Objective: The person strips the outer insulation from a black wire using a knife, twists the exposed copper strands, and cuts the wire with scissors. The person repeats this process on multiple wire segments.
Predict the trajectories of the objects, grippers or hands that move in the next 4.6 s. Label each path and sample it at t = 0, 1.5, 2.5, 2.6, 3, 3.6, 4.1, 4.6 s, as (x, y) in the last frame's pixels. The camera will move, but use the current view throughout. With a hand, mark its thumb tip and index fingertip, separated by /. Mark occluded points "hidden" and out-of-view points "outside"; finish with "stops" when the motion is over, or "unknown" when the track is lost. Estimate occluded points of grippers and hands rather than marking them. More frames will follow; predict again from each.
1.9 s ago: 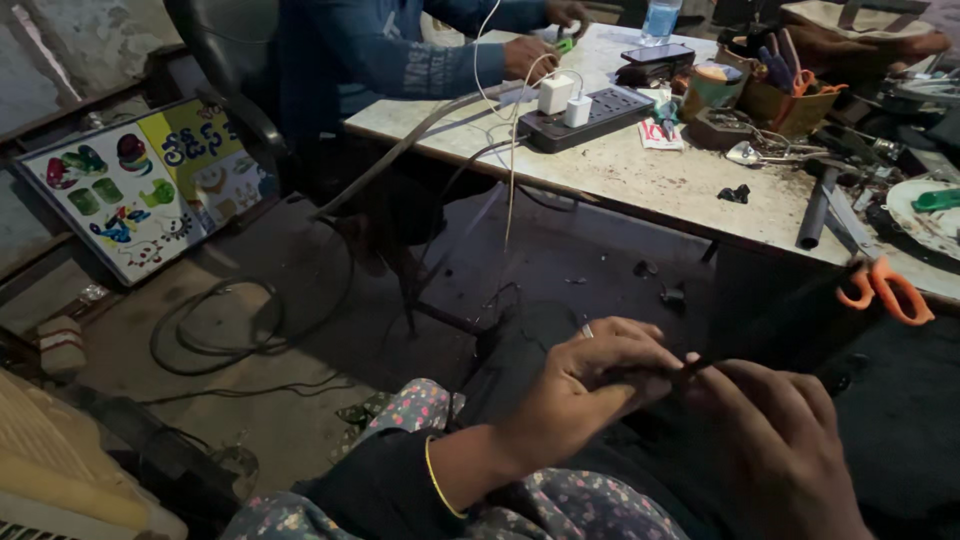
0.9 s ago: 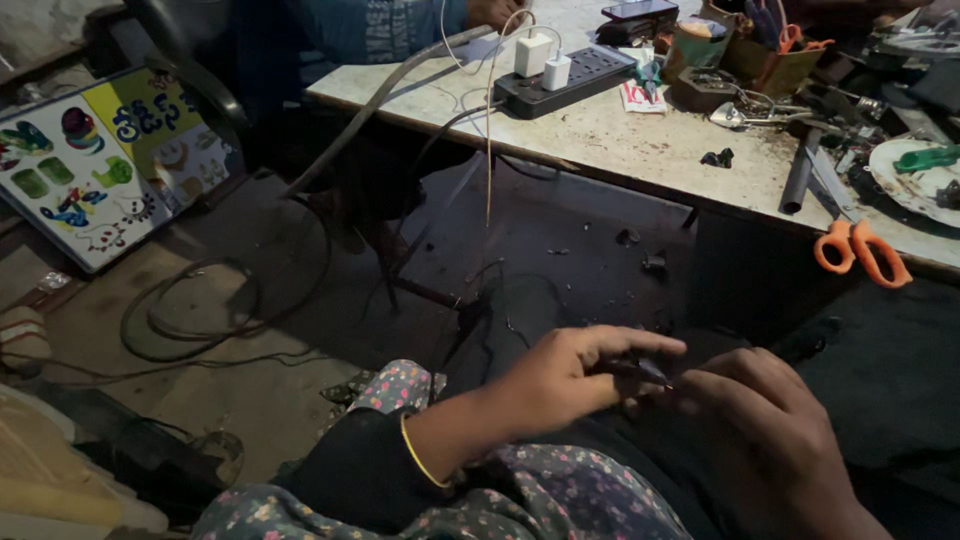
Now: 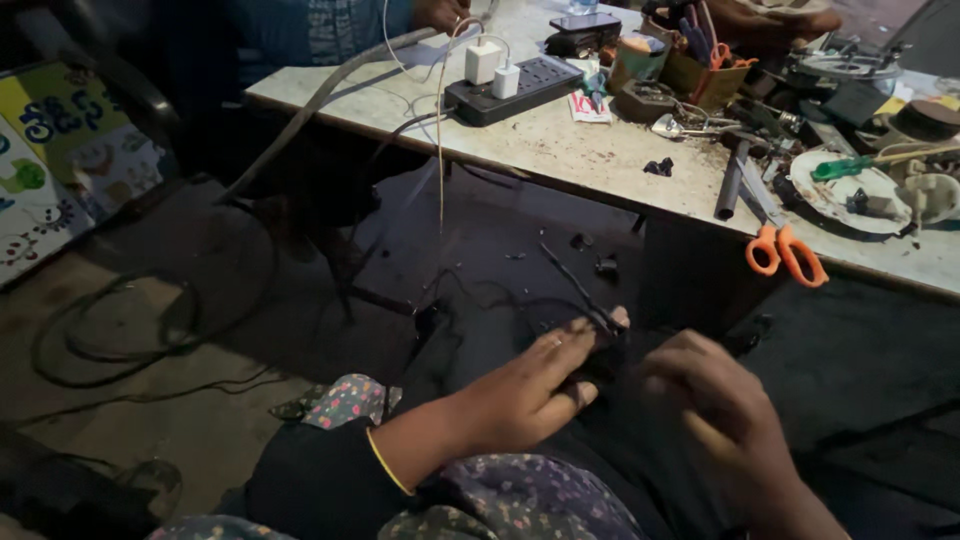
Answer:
black wire with copper core: (600, 315) (639, 346) (597, 389) (588, 388) (575, 366) (602, 350) (598, 393) (586, 383)
left hand: (585, 395)/(605, 337) (551, 403)/(621, 351) (584, 402)/(595, 348) (573, 400)/(589, 357) (560, 383)/(595, 345) (520, 444)/(611, 438) (578, 393)/(588, 349) (571, 374)/(599, 347)
right hand: (666, 395)/(648, 372) (684, 336)/(683, 320) (630, 394)/(616, 368) (617, 407)/(604, 371) (610, 414)/(588, 371) (634, 349)/(634, 335) (605, 376)/(605, 359) (592, 382)/(593, 355)

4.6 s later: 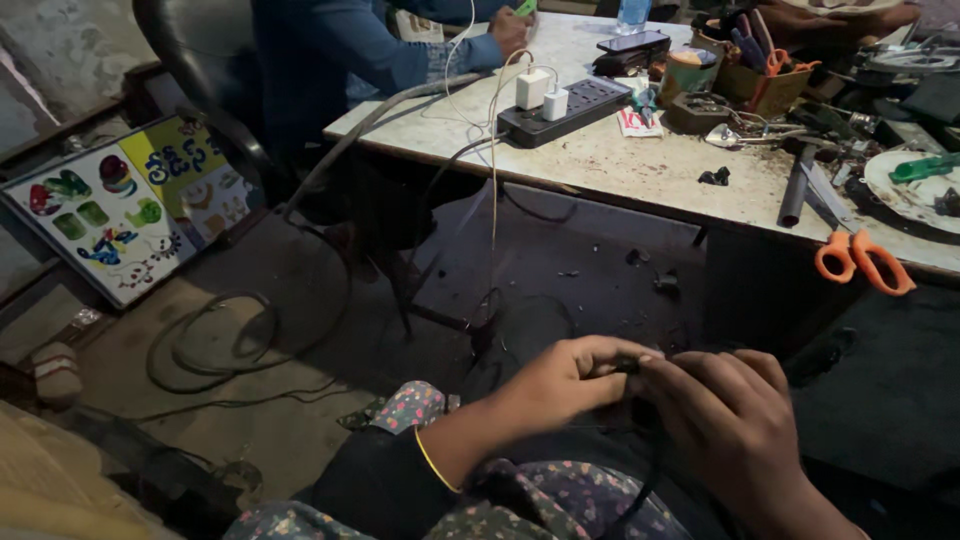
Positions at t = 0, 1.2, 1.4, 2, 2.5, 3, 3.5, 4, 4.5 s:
black wire with copper core: (645, 393) (657, 368) (656, 367) (634, 402) (619, 379) (616, 334) (628, 388) (607, 371) (617, 383)
left hand: (629, 384)/(657, 359) (633, 361)/(654, 333) (657, 420)/(660, 344) (603, 389)/(644, 352) (620, 383)/(641, 330) (593, 338)/(593, 258) (643, 410)/(643, 328) (614, 376)/(624, 346) (604, 377)/(585, 366)
right hand: (651, 391)/(651, 364) (684, 361)/(684, 345) (678, 360)/(681, 349) (645, 394)/(644, 375) (647, 381)/(651, 361) (652, 378)/(652, 363) (669, 372)/(664, 361) (663, 381)/(659, 369) (640, 382)/(636, 378)

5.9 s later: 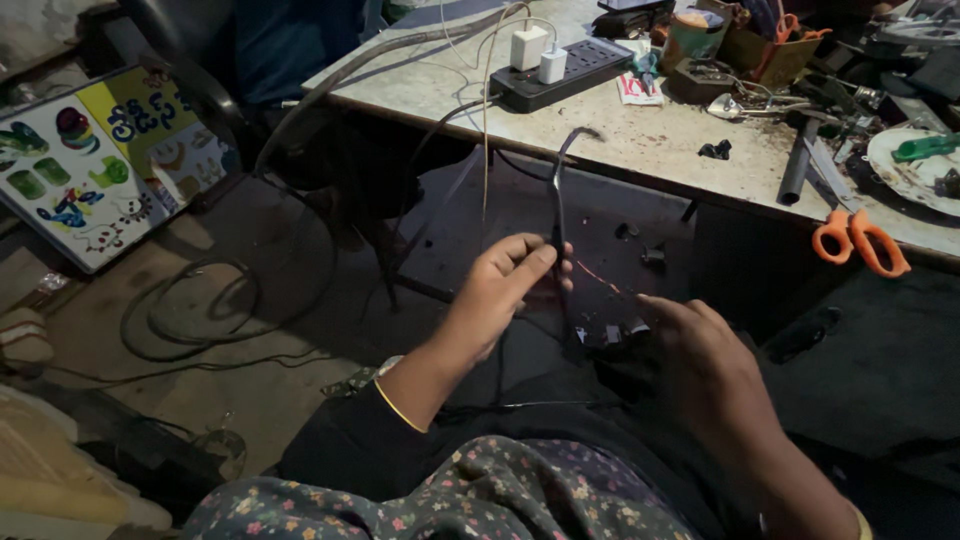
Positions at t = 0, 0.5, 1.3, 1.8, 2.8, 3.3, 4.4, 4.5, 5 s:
black wire with copper core: (561, 262) (545, 253) (659, 341) (619, 329) (650, 348) (630, 350) (631, 302) (613, 255) (664, 280)
left hand: (548, 253)/(564, 255) (551, 256)/(547, 247) (621, 358)/(627, 338) (607, 336)/(617, 328) (608, 367)/(662, 363) (627, 381)/(628, 333) (593, 283)/(615, 271) (602, 257)/(609, 222) (634, 305)/(654, 288)
right hand: (667, 336)/(645, 301) (681, 334)/(666, 330) (736, 312)/(713, 317) (715, 344)/(695, 353) (668, 338)/(662, 315) (643, 363)/(644, 341) (650, 341)/(640, 302) (659, 324)/(653, 287) (663, 286)/(670, 281)

